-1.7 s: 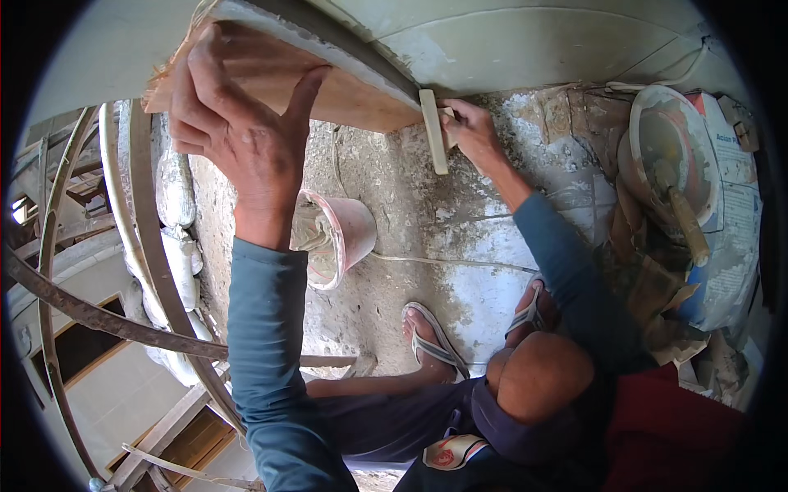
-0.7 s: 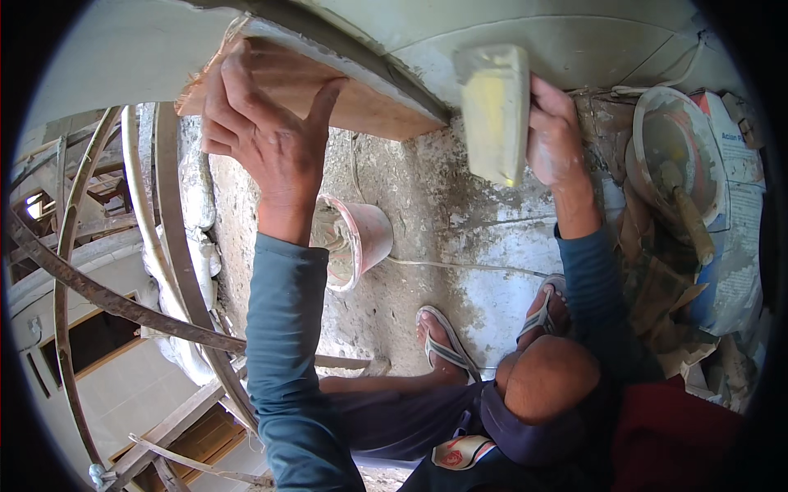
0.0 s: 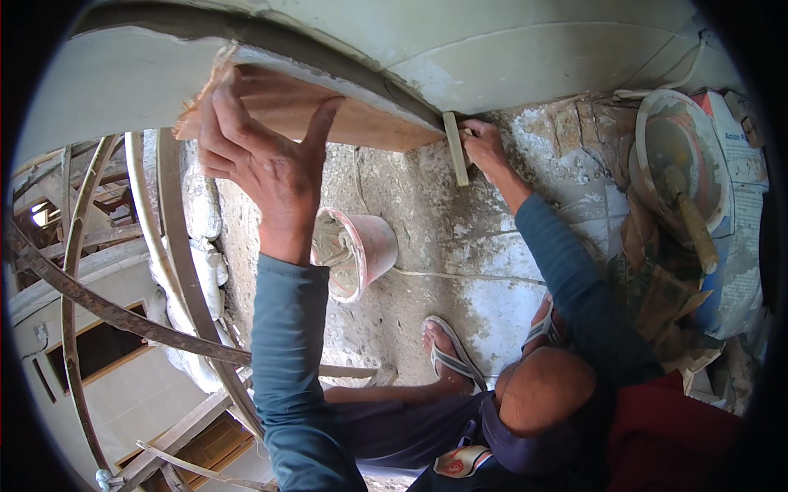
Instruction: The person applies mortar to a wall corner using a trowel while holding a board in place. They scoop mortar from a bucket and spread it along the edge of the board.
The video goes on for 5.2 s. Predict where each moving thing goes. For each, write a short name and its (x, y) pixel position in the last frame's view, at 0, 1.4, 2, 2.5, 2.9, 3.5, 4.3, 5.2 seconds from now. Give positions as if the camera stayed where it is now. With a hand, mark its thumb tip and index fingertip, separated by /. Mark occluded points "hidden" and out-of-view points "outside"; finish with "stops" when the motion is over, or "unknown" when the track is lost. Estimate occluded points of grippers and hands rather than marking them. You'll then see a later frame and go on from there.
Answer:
reddish plywood board: (332, 108) (312, 106) (312, 116) (308, 108) (331, 98) (319, 101) (317, 102) (304, 105)
yellow plastering float: (457, 148) (433, 119) (374, 29) (464, 176) (434, 174) (428, 164) (424, 167) (418, 165)
left hand: (338, 96)/(227, 71) (258, 102)/(185, 130) (260, 104)/(197, 124) (219, 106)/(203, 115) (210, 109)/(201, 108) (208, 115)/(198, 118) (206, 122)/(199, 124) (187, 134)/(182, 131)
right hand: (457, 129)/(453, 126) (444, 98)/(419, 79) outside (457, 151)/(435, 135) (438, 154)/(424, 142) (436, 147)/(422, 135) (435, 149)/(420, 137) (427, 150)/(412, 136)

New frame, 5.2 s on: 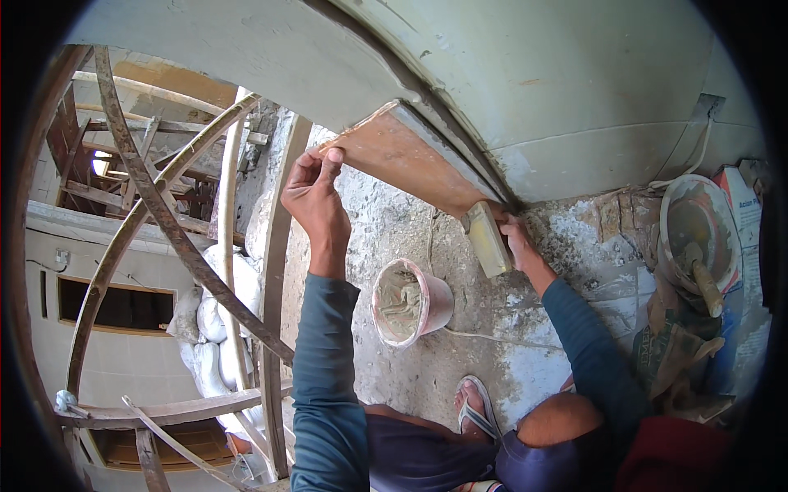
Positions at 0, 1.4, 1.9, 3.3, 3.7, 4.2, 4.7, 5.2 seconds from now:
reddish plywood board: (416, 162) (340, 176) (328, 140) (273, 60) (274, 60) (275, 63) (271, 57) (253, 42)
yellow plastering float: (488, 239) (551, 297) (484, 269) (448, 218) (445, 219) (432, 217) (432, 202) (436, 201)
left hand: (336, 146)/(330, 143) (201, 163)/(204, 145) (149, 118)/(152, 104) (115, 52)/(120, 48) (115, 46)/(118, 44) (96, 59)/(99, 55) (94, 51)/(95, 48) (101, 42)/(104, 41)
right hand: (497, 226)/(487, 213) (555, 274)/(537, 255) (493, 256)/(482, 220) (462, 204)/(446, 157) (459, 203)/(444, 158) (446, 196)/(430, 163) (446, 181)/(425, 159) (449, 179)/(427, 165)

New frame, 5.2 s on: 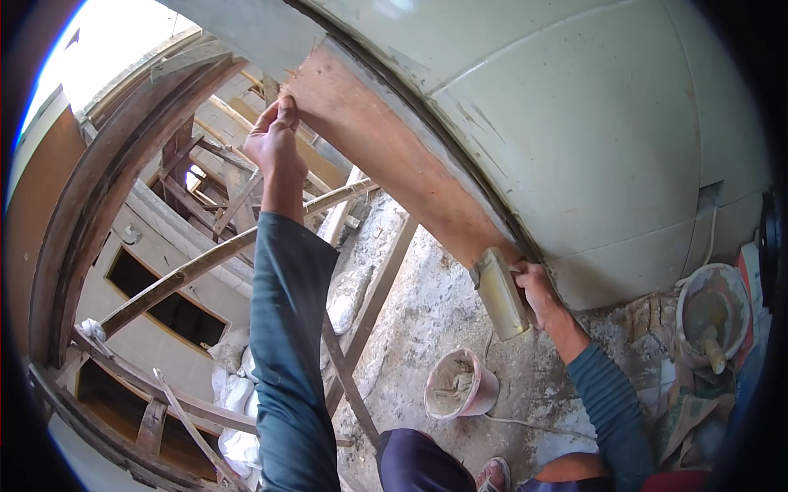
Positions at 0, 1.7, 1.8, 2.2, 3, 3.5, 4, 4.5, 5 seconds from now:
reddish plywood board: (400, 154) (420, 174) (421, 175) (421, 177) (401, 157) (410, 154) (408, 157) (404, 148) (406, 150)
yellow plastering float: (500, 294) (494, 300) (495, 302) (496, 319) (492, 313) (526, 281) (506, 144) (479, 146) (429, 101)
left hand: (283, 94)/(283, 94) (421, 144)/(353, 63) (420, 144)/(352, 62) (420, 141)/(354, 62) (448, 183)/(394, 101) (448, 182)/(400, 99) (455, 188)/(405, 103) (457, 193)/(405, 105) unknown
right hand: (511, 278)/(498, 266) (508, 281)/(496, 265) (508, 282)/(497, 266) (503, 294)/(513, 255) (493, 290)/(513, 243) (533, 257)/(522, 238) (507, 113)/(499, 97) (475, 117)/(462, 102) (426, 69)/(416, 60)

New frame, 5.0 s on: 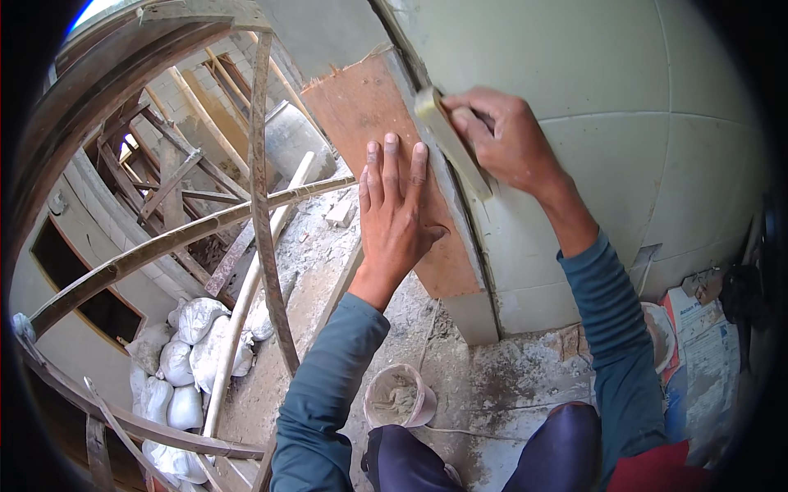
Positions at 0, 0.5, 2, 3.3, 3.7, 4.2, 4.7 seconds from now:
reddish plywood board: (403, 179) (402, 181) (399, 186) (396, 185) (396, 180) (386, 183) (420, 212)
yellow plastering float: (452, 144) (439, 112) (453, 184) (465, 176) (437, 112) (583, 260) (652, 340)
right hand: (461, 113)/(451, 99) (449, 79)/(439, 67) (432, 142)/(423, 92) (449, 128)/(436, 83) (449, 84)/(445, 70) (597, 229)/(587, 212) (654, 324)/(658, 311)

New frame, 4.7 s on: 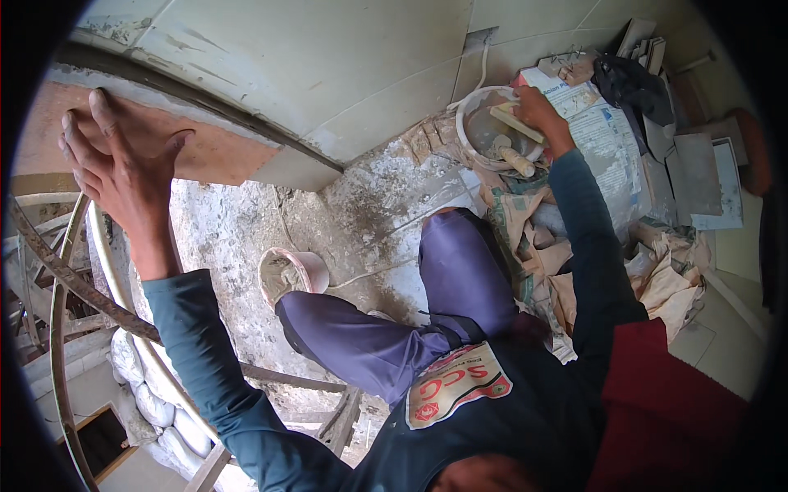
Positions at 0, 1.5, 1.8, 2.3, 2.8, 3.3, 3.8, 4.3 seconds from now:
reddish plywood board: (148, 138) (137, 132) (149, 143) (179, 135) (137, 132) (121, 122) (125, 121) hidden
yellow plastering float: (516, 122) (498, 130) stops
metal trowel with wooden handle: (507, 153) (458, 142) (395, 172) (343, 163) (322, 172) (282, 152) (234, 93) (172, 92)
left hand: (186, 122)/(104, 80) (192, 125)/(129, 85) (202, 123)/(161, 87) (221, 132)/(147, 93) (220, 131)/(149, 86) (213, 137)/(145, 92) (225, 138)/(152, 92) unknown
right hand: (512, 105)/(513, 92) (496, 155)/(489, 138) (417, 180)/(420, 172) (371, 157)/(364, 158) (344, 171)/(341, 165) (315, 151)/(312, 143) (275, 83)/(279, 90) (211, 61)/(244, 75)

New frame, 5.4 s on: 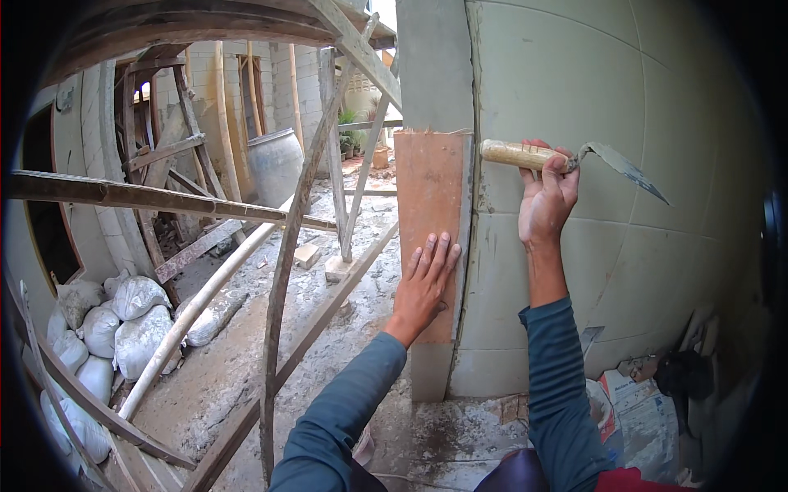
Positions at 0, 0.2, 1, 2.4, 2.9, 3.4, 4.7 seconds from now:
reddish plywood board: (432, 234) (431, 235) (426, 240) hidden hidden (432, 318) (415, 230)
metal trowel with wooden handle: (579, 154) (569, 155) (485, 284) hidden (353, 456) (368, 450) (459, 358)
right hand: (554, 151)/(554, 144) (547, 151)/(545, 146) (505, 291)/(492, 287) (345, 433)/(348, 435) (339, 438)/(342, 446) (390, 448)/(375, 447) (475, 383)/(479, 360)

